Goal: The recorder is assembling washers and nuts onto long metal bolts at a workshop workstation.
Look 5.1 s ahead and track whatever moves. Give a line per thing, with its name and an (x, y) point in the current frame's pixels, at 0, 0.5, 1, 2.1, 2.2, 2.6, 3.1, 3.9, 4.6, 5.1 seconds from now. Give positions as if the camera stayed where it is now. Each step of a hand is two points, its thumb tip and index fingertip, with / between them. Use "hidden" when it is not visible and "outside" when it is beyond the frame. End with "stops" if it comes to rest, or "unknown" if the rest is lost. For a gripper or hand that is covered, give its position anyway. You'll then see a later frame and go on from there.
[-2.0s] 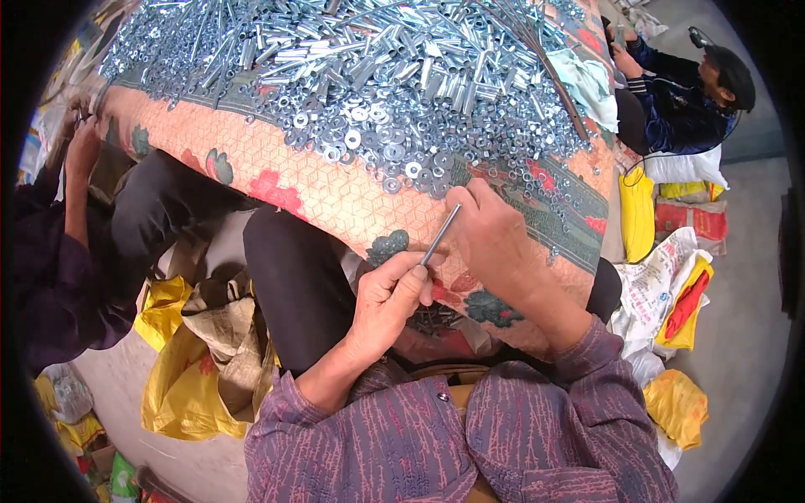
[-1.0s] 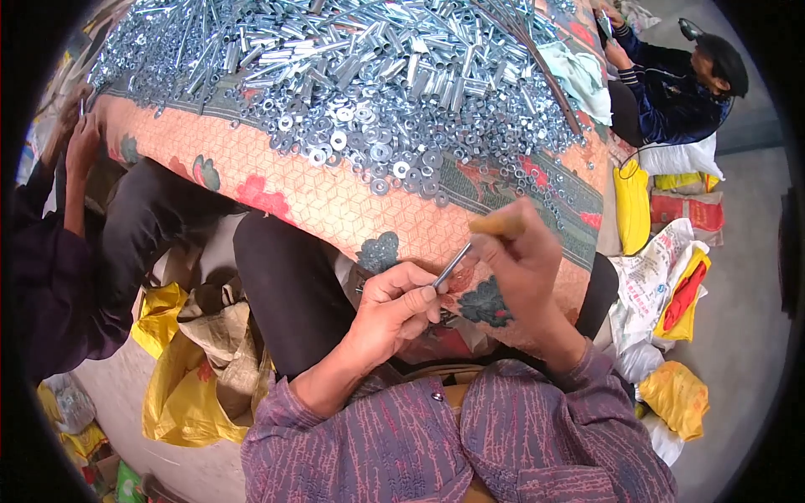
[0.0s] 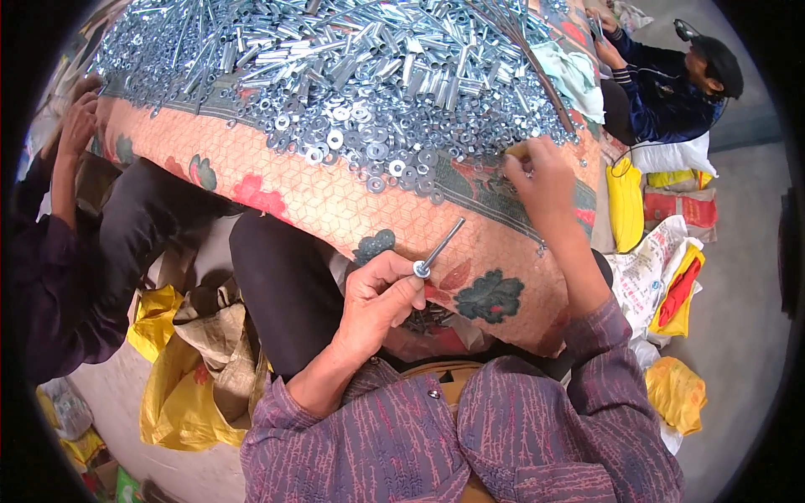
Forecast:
long metal bolt: (440, 248) (447, 260) (455, 267) (439, 225) (473, 249) (435, 219) (432, 221) (462, 269) hidden hidden
flat metal washer: (421, 269) (427, 282) (432, 287) (411, 260) (436, 280) (409, 257) (414, 256) (439, 279) hidden hidden
small hex nut: hidden (469, 234) (434, 284) (416, 254) (443, 274) (414, 251) (418, 250) (446, 276) hidden hidden
left hand: (415, 276)/(421, 277) (420, 283)/(424, 285) (428, 297)/(435, 289) (414, 271)/(427, 288) (424, 275)/(434, 292) (406, 266)/(423, 282) (409, 261)/(422, 279) (428, 289)/(430, 300) (441, 332)/(443, 309) (442, 338)/(444, 303)
right hand: (509, 161)/(516, 158) (472, 236)/(479, 222) (465, 267)/(464, 246) (475, 240)/(459, 211) (479, 235)/(461, 207) (474, 240)/(451, 217) (470, 273)/(460, 256) (491, 224)/(478, 212) (413, 23)/(419, 12) (399, 33)/(403, 25)

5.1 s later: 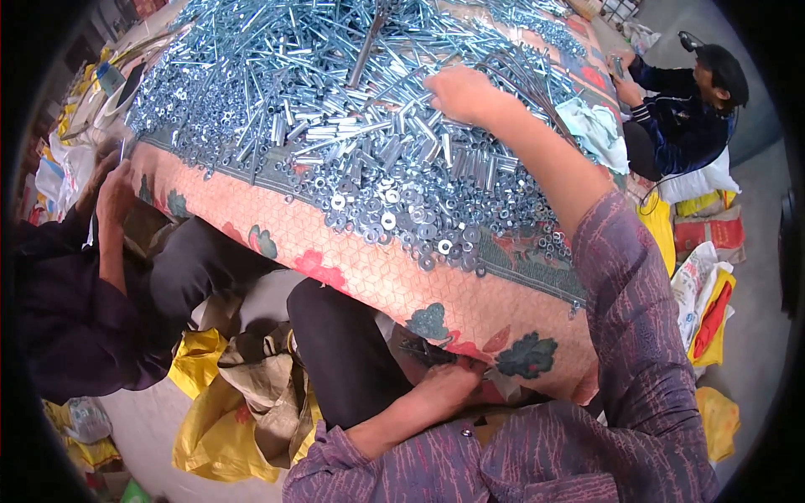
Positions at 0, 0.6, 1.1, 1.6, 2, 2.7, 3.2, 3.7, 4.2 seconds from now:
long metal bolt: hidden hidden (474, 48) (579, 62) (549, 124) (475, 248) (464, 252) (433, 248) hidden
long metal bolt: hidden hidden hidden hidden hidden (478, 182) (503, 179) (498, 196) (530, 217)
metal sleeve tube: hidden hidden hidden hidden (472, 239) (443, 243) (423, 247) (457, 261) hidden
left hand: (482, 392)/(485, 360) (488, 390)/(493, 371) (391, 160)/(377, 149) (385, 171)/(378, 166) (466, 241)/(470, 242) (444, 243)/(430, 229) (426, 247)/(415, 241) (485, 268)/(472, 258) (392, 171)/(375, 170)
right hand: (438, 104)/(441, 95) (443, 110)/(453, 103) (490, 78)/(488, 70) (580, 78)/(566, 80) (562, 115)/(548, 117) (493, 210)/(501, 202) (509, 214)/(513, 213) (502, 225)/(480, 232) (528, 222)/(511, 215)

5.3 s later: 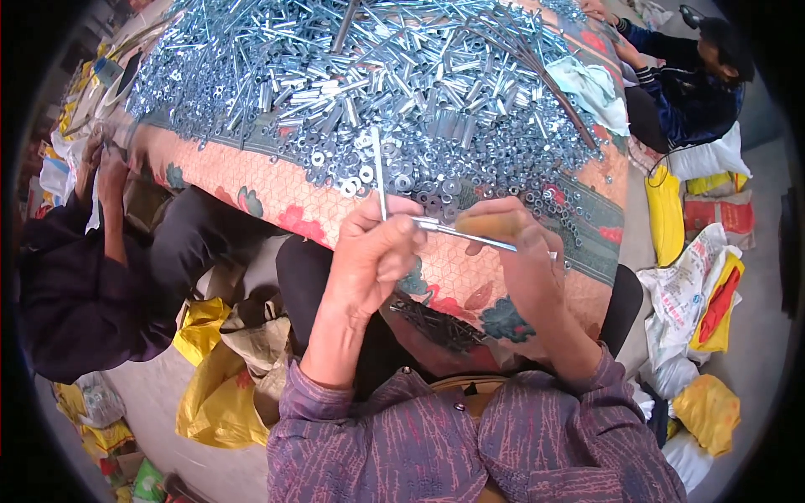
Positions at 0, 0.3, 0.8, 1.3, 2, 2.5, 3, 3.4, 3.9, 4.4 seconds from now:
long metal bolt: (379, 176) (387, 195) (392, 212) (390, 198) (413, 226) (434, 242) (464, 266) (456, 256) (446, 250) (454, 257)
long metal bolt: (468, 236) (424, 234) (403, 229) (402, 188) (433, 221) (461, 235) (493, 264) (487, 263) (479, 253) (484, 263)
metal sleeve tube: (423, 223) (439, 241) (422, 256) hidden hidden hidden hidden hidden hidden hidden
flat metal washer: hidden hidden hidden hidden hidden hidden (524, 234) (503, 244) (457, 279) (462, 287)
left hand: (411, 222)/(420, 212) (414, 223)/(427, 219) (408, 221)/(427, 227) (411, 228)/(427, 223) (422, 258)/(436, 257) (441, 275)/(449, 270) (466, 298)/(468, 293) (461, 299)/(469, 292) (453, 289)/(460, 284) (457, 296)/(461, 296)
right hand: (507, 229)/(473, 215) (462, 279)/(450, 203) (466, 232)/(478, 210) (474, 203)/(466, 192) (478, 211)/(474, 205) (509, 208)/(513, 199) (527, 229)/(520, 226) (521, 246)/(526, 228) (534, 189)/(538, 183) (506, 246)/(508, 228)

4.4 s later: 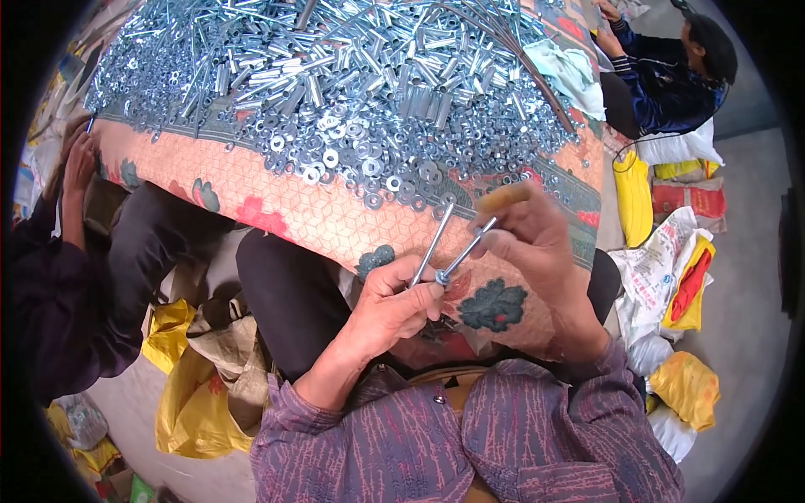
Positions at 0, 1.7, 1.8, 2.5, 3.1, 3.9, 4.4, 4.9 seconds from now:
long metal bolt: (431, 245) (423, 239) (423, 240) (424, 240) (416, 239) (419, 221) (411, 217) (413, 217)
long metal bolt: (465, 251) (479, 243) (486, 236) (489, 242) (487, 247) hidden hidden hidden
flat metal washer: (441, 278) (458, 258) (458, 257) (463, 258) (462, 261) hidden hidden hidden
small hex nut: (445, 274) (462, 254) (463, 254) (469, 255) (467, 257) hidden hidden hidden
left hand: (436, 288)/(440, 287) (440, 281)/(443, 283) (438, 280)/(440, 280) (430, 278)/(429, 278) (430, 277)/(431, 280) (402, 258)/(407, 263) (396, 253)/(401, 261) (397, 252)/(402, 261)
right hand: (490, 233)/(491, 214) (471, 247)/(466, 241) (469, 247)/(464, 241) (527, 213)/(484, 204) (518, 227)/(474, 218) (467, 243)/(471, 218) (475, 192)/(475, 187) (486, 209)/(477, 197)

